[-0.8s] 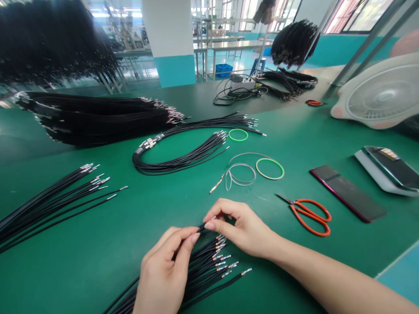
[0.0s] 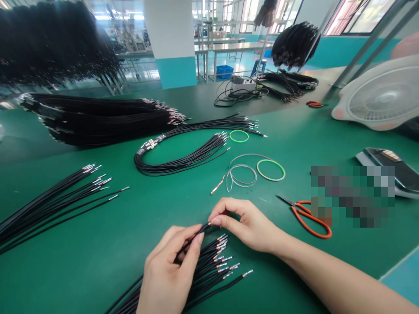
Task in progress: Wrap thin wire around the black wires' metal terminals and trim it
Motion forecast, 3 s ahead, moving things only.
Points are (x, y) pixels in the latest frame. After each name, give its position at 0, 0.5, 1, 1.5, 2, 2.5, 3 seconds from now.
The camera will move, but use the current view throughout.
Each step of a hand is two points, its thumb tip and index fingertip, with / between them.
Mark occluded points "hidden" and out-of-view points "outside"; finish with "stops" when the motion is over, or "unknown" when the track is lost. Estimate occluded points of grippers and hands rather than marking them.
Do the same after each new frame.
left hand: (200, 238)/(203, 229) (198, 241)/(206, 236) (194, 235)/(193, 226) (193, 231)/(190, 235) (193, 233)/(191, 238) (194, 235)/(192, 237) (195, 237)/(203, 224)
right hand: (212, 217)/(212, 223) (211, 217)/(215, 238) (232, 181)/(223, 192) (214, 212)/(211, 216) (213, 211)/(208, 215) (207, 218)/(212, 231) (216, 202)/(209, 221)

